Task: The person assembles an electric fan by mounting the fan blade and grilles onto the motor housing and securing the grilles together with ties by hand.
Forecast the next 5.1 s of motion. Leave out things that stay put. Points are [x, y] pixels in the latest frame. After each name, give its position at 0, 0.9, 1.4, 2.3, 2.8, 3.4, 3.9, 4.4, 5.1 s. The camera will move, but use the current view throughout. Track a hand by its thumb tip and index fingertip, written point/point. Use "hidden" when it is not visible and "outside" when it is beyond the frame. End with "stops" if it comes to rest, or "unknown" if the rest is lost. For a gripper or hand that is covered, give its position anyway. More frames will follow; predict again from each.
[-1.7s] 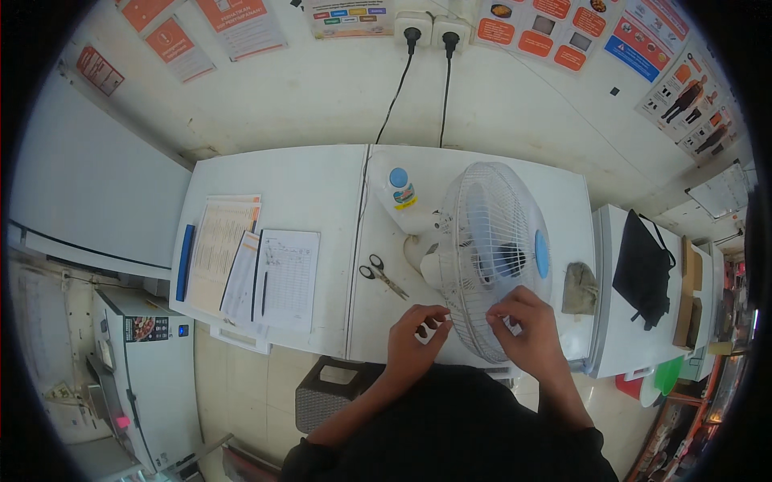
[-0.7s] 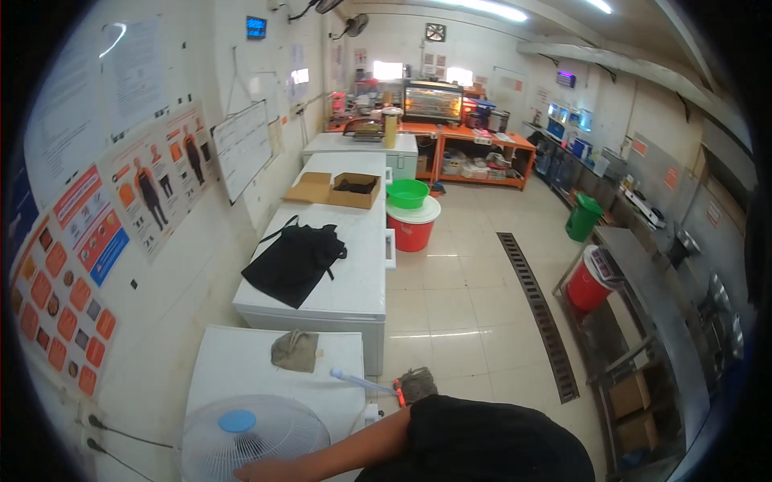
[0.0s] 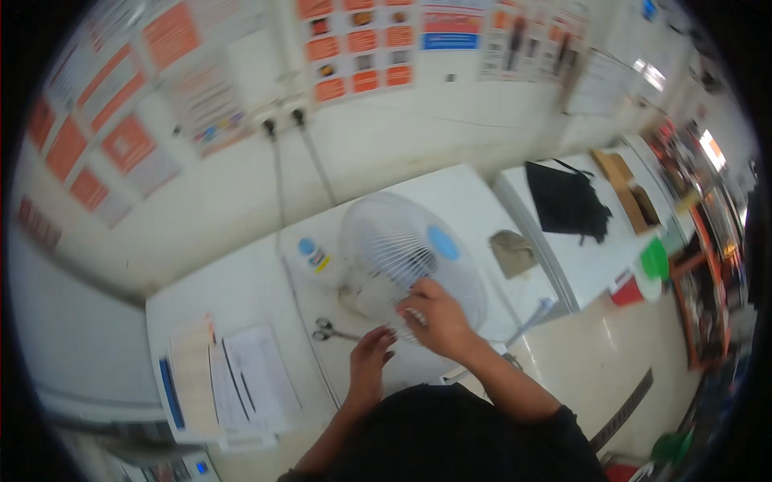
thin white zip tie: hidden hidden [426, 348] [446, 290] [426, 302] [405, 321] [404, 318] [401, 318] [398, 322]
left hand: [383, 335]/[384, 326] [392, 335]/[385, 321] [423, 348]/[422, 344] [384, 337]/[387, 333] [395, 333]/[394, 325] [396, 332]/[392, 326] [401, 325]/[393, 318] stops
right hand: [405, 315]/[403, 308] [426, 315]/[425, 310] [431, 345]/[430, 335] [458, 282]/[457, 281] [436, 295]/[435, 293] [416, 318]/[411, 312] [410, 316]/[401, 310] [408, 317]/[401, 312] [406, 323]/[399, 313]

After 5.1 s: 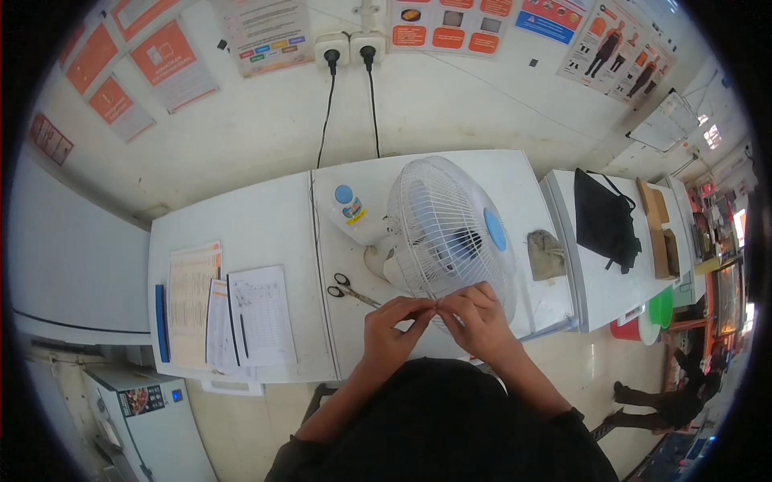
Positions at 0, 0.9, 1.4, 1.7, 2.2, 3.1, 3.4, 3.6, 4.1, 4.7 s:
left hand: [431, 311]/[431, 300] [397, 299]/[394, 288] [402, 287]/[400, 279] [406, 292]/[405, 286] [404, 286]/[403, 279] [418, 305]/[413, 290] [423, 298]/[413, 285] [421, 301]/[415, 290] [411, 294]/[409, 287] [412, 296]/[408, 286]
right hand: [443, 308]/[443, 299] [412, 312]/[414, 305] [413, 299]/[415, 294] [413, 300]/[418, 296] [414, 299]/[417, 296] [412, 292]/[418, 290] [412, 294]/[419, 293] stops

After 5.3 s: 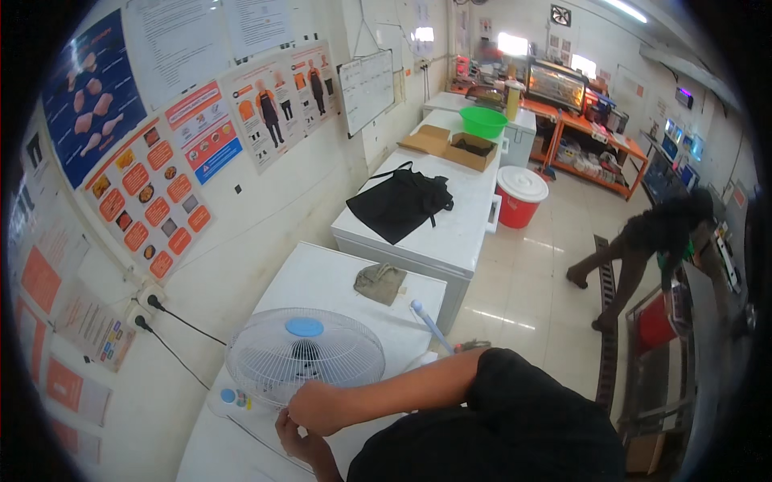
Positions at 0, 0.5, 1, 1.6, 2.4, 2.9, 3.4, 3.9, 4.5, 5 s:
white electric fan with wire grille and blue cap: [302, 360] [302, 360] [302, 360] [302, 360] [313, 378] [315, 383] [320, 384] [304, 399] stops
left hand: [306, 413]/[296, 407] [320, 410]/[312, 404] [325, 407]/[315, 403] [299, 424]/[281, 416] [300, 411]/[260, 408] [321, 449]/[287, 439] [321, 464]/[304, 456] [297, 481]/[292, 474] outside [267, 442]/[256, 440]
right hand: [314, 419]/[317, 414] [326, 409]/[331, 403] [314, 405]/[329, 400] [362, 312]/[364, 316] [354, 317]/[349, 327] [352, 311]/[343, 308] [362, 314]/[356, 302] [399, 324]/[398, 319] [394, 342]/[397, 341] [391, 339]/[392, 336]

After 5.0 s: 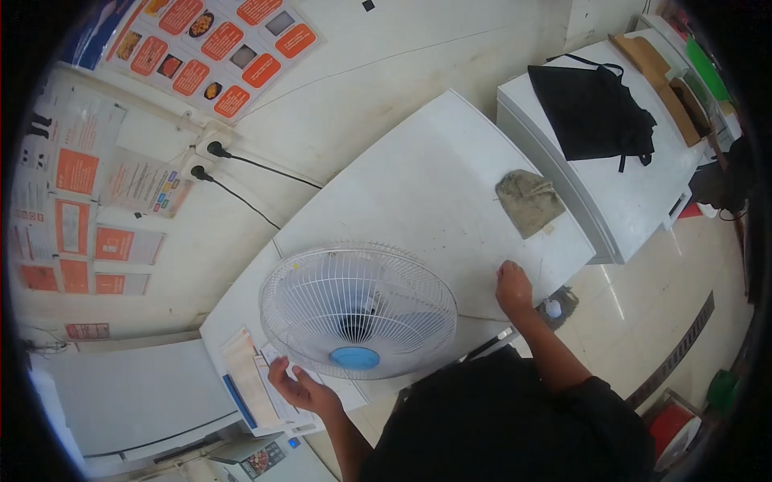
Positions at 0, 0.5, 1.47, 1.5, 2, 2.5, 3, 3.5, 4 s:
white electric fan with wire grille and blue cap: [357, 312] [357, 312] [369, 313] [370, 312] [353, 317] [342, 332] [347, 331] [341, 326] [359, 303]
thin white zip tie: hidden hidden [438, 277] [438, 276] [436, 298] [433, 317] [442, 321] hidden hidden
left hand: [295, 364]/[284, 358] [357, 240]/[348, 235] [344, 234]/[351, 230] [342, 233]/[350, 228] [289, 252]/[291, 252] [274, 267]/[275, 265] [284, 273]/[281, 266] [291, 280]/[280, 277] [251, 325]/[248, 320]
right hand: [500, 270]/[503, 267] [484, 286]/[478, 282] [444, 273]/[440, 279] [447, 271]/[441, 277] [442, 294]/[431, 301] [440, 311]/[440, 302] [451, 312]/[448, 310] [416, 350]/[410, 337] [469, 280]/[449, 275]

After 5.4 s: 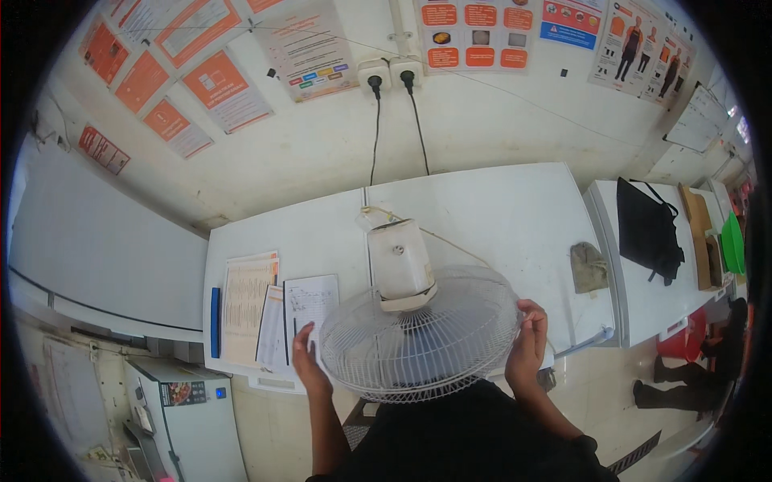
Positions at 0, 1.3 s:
white electric fan with wire grille and blue cap: [416, 321] [433, 316]
left hand: [294, 338]/[311, 326] [460, 374]/[471, 354]
right hand: [527, 318]/[525, 312] [504, 383]/[501, 381]

